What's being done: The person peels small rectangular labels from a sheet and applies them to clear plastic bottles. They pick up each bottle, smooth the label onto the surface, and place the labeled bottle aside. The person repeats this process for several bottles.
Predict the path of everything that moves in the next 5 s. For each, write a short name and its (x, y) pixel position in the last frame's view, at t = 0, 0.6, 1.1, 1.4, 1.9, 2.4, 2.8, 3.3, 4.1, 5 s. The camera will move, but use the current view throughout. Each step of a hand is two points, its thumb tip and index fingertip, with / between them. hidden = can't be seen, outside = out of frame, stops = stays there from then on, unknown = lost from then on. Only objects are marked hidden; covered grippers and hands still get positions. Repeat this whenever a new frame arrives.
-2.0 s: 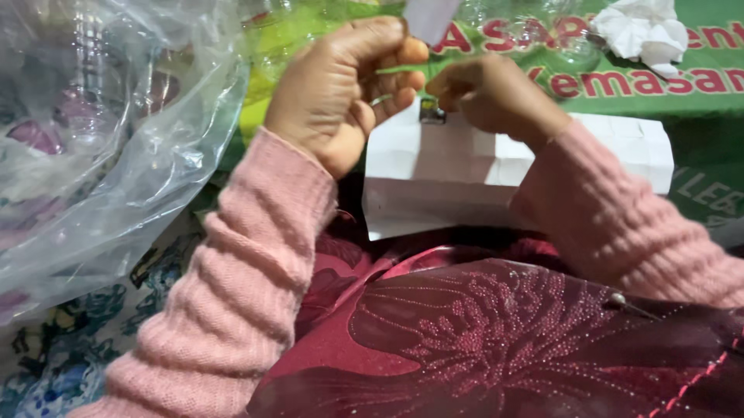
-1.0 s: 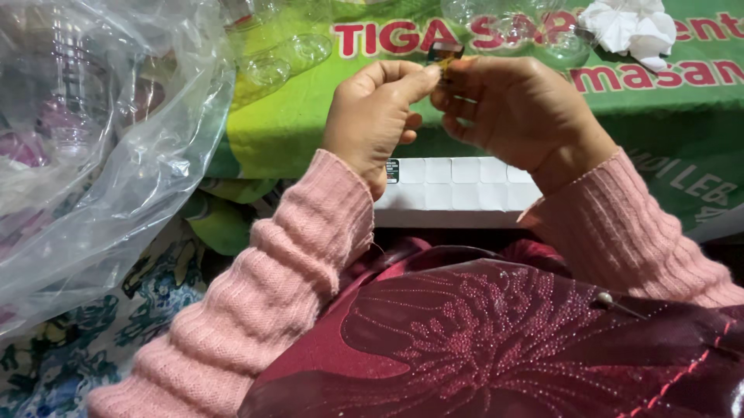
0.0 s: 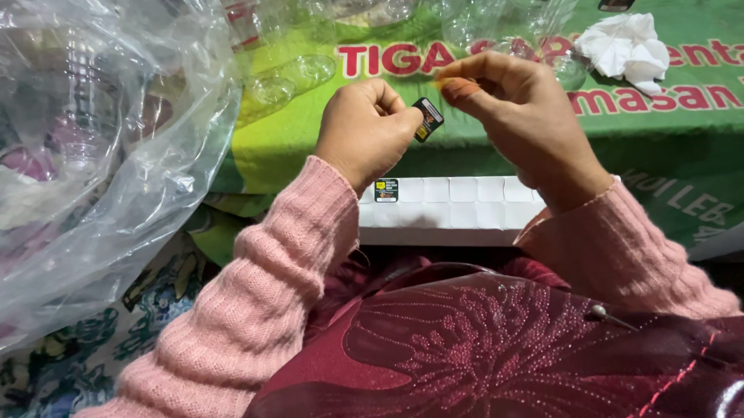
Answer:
small black and yellow label: (425, 118) (431, 85) (399, 94) (411, 120) (440, 84) (436, 87) (472, 11) (470, 8) (475, 64) (446, 78)
clear plastic bottle: (259, 53) (259, 53) (259, 53) (259, 53) (263, 51) (266, 50) (371, 113) (436, 139) (393, 142) (414, 152)
left hand: (413, 117)/(400, 127) (428, 99)/(419, 105) (396, 101)/(388, 110) (405, 123)/(389, 130) (302, 14)/outside outside (318, 63)/(350, 59) (406, 117)/(421, 93) (374, 98)/(410, 73) (373, 88)/(438, 70)
right hand: (445, 90)/(436, 79) (457, 77)/(448, 75) (448, 93)/(442, 90) (431, 117)/(422, 116) (456, 84)/(457, 88) (452, 87)/(451, 90) (467, 65)/(475, 13) (457, 75)/(474, 13) (502, 80)/(487, 76) (480, 85)/(458, 85)

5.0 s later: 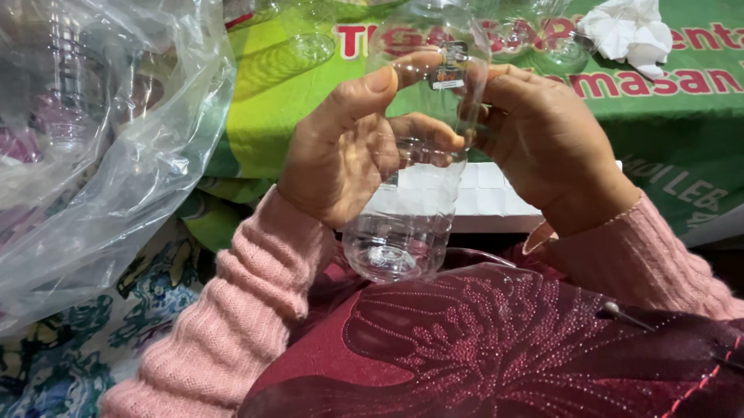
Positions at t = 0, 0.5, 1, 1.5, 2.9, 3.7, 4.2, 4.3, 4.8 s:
small black and yellow label: (449, 66) (517, 28) (430, 81) (415, 91) (407, 106) (396, 109) (369, 92) (366, 96) (381, 103)
clear plastic bottle: (418, 145) (396, 130) (403, 136) (399, 134) (390, 142) (382, 142) (370, 143) (367, 145) (379, 147)
left hand: (374, 76)/(442, 57) (381, 72)/(384, 53) (388, 84)/(376, 51) (371, 71)/(377, 56) (405, 87)/(363, 57) (398, 96)/(350, 60) (350, 68)/(338, 68) (336, 64)/(340, 71) (342, 72)/(353, 80)
right hand: (485, 73)/(461, 73) (539, 40)/(528, 41) (475, 85)/(454, 91) (460, 100)/(435, 100) (445, 111)/(422, 112) (438, 119)/(418, 116) (430, 117)/(424, 100) (421, 125)/(421, 91) (384, 162)/(384, 112)

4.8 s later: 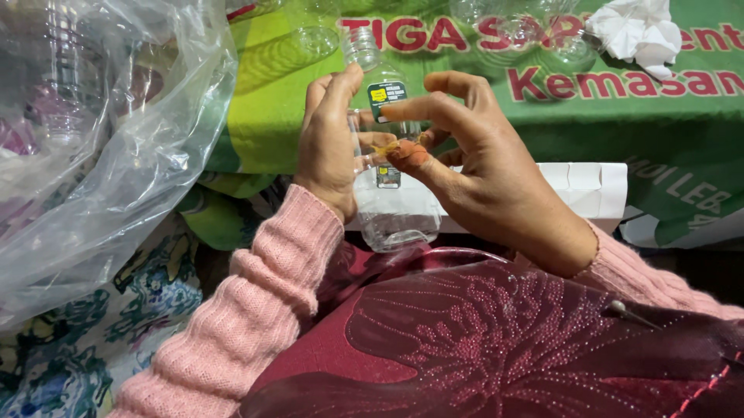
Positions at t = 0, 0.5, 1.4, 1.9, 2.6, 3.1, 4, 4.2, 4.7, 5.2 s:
small black and yellow label: (388, 101) (388, 96) outside hidden hidden hidden hidden hidden hidden hidden
small black and yellow label: (388, 176) (388, 176) (388, 176) (388, 176) (388, 176) (388, 176) (388, 176) (418, 238) (442, 241) (490, 279)
clear plastic bottle: (387, 145) (385, 140) (400, 2) outside outside outside hidden hidden hidden hidden
clear plastic bottle: (309, 21) (309, 21) outside outside outside outside (333, 50) (324, 65) (336, 93) (336, 93)
white label backing sheet: (448, 218) (448, 218) (448, 218) (448, 218) (448, 218) (448, 218) (448, 218) (516, 268) (529, 282) (584, 378)
left hand: (349, 69)/(359, 78) (352, 55)/(350, 63) (345, 8)/outside outside outside outside (366, 104)/(319, 75) (350, 120)/(299, 89) (407, 198)/(405, 198) (419, 183)/(427, 180)
right hand: (391, 160)/(392, 110) (406, 160)/(425, 98) (387, 62)/(427, 9) (351, 45)/outside (356, 8)/outside outside (419, 147)/(421, 129) (417, 207)/(418, 181) (448, 209)/(440, 193) (480, 195)/(469, 184)

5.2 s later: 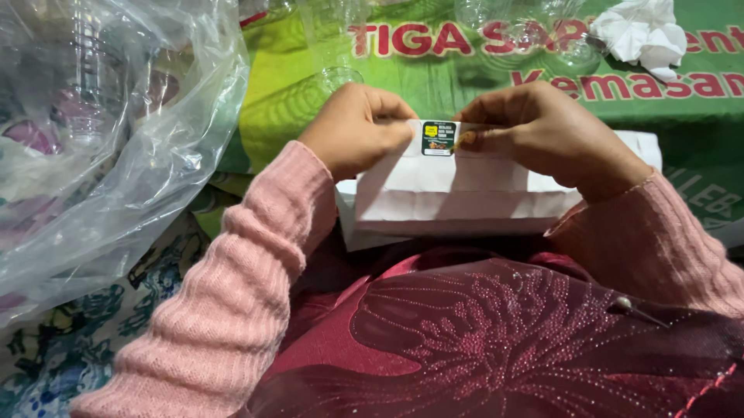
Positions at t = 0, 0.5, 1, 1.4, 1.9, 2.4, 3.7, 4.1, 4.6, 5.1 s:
small black and yellow label: (438, 138) (433, 132) (428, 117) (419, 118) (416, 122) (412, 118) hidden (423, 133) (441, 77) (403, 89)
white label backing sheet: (494, 174) (488, 179) (483, 176) (476, 175) (473, 177) (469, 175) (465, 178) (466, 178) (476, 189) (454, 196)
left hand: (407, 134)/(416, 133) (406, 120)/(408, 112) (429, 134)/(414, 98) (421, 123)/(408, 94) (423, 128)/(409, 113) (432, 123)/(415, 113) (433, 126)/(428, 123) (421, 129)/(426, 124) (421, 96)/(418, 81) (394, 99)/(387, 81)
right hand: (463, 143)/(454, 136) (461, 133)/(452, 130) (464, 117)/(452, 120) (455, 118)/(442, 118) (451, 125)/(443, 123) (447, 128)/(436, 124) (443, 136)/(434, 133) (442, 137)/(434, 134) (433, 142)/(428, 124) (424, 129)/(441, 93)

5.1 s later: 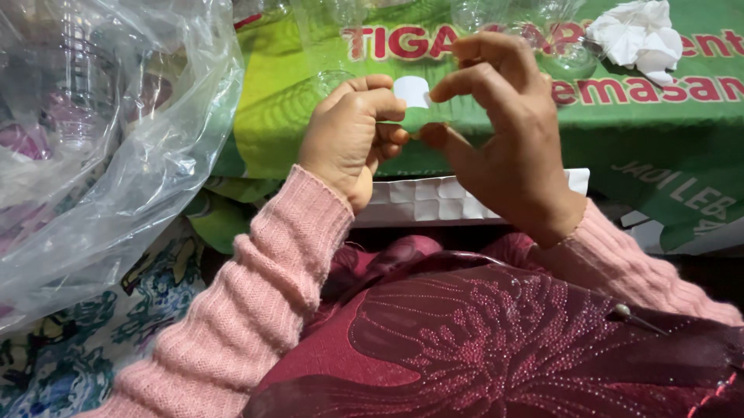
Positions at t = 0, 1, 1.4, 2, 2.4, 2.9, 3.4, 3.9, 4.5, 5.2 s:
small black and yellow label: (412, 92) (430, 99) (422, 106) (428, 113) (430, 114) (452, 92) (459, 66) (495, 16) (490, 23) (469, 42)
clear plastic bottle: (327, 43) (327, 43) (327, 43) (327, 43) (327, 43) (327, 43) (352, 57) (441, 127) (451, 130) (436, 144)
left hand: (396, 103)/(389, 85) (423, 116)/(420, 122) (413, 118)/(411, 126) (417, 124)/(415, 132) (419, 126)/(416, 133) (370, 77)/(295, 45) (378, 26)/outside (428, 84)/(440, 86) (415, 74)/(437, 96) (439, 111)/(431, 90)
right hand: (426, 133)/(445, 97) (465, 108)/(452, 106) (461, 108)/(447, 105) (455, 110)/(444, 112) (451, 112)/(443, 115) (472, 98)/(467, 100) (479, 86)/(476, 76) (485, 78)/(500, 26) (501, 69)/(490, 39) (486, 91)/(474, 57)

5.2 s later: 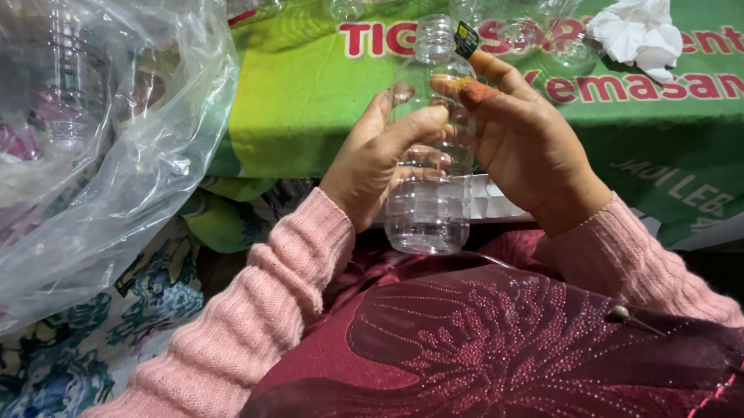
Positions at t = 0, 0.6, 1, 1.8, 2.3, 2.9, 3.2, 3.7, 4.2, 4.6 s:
small black and yellow label: (465, 39) (442, 90) (458, 76) (476, 78) (454, 84) (433, 99) (430, 101) (430, 103) (427, 109) (425, 110)
clear plastic bottle: (431, 145) (409, 133) (412, 125) (415, 123) (406, 133) (410, 135) (409, 136) (407, 134) (405, 140) (402, 141)
left hand: (434, 111)/(426, 89) (412, 89)/(383, 61) (421, 94)/(370, 52) (433, 88)/(371, 45) (391, 83)/(379, 73) (393, 80)/(386, 63) (388, 73)/(391, 65) (410, 85)/(383, 65) (417, 96)/(382, 73) (416, 96)/(381, 78)
right hand: (483, 90)/(470, 55) (480, 92)/(461, 91) (480, 82)/(481, 82) (500, 77)/(500, 76) (495, 81)/(474, 79) (469, 97)/(450, 97) (467, 99)/(446, 97) (461, 103)/(443, 100) (452, 108)/(437, 106) (451, 109)/(436, 110)

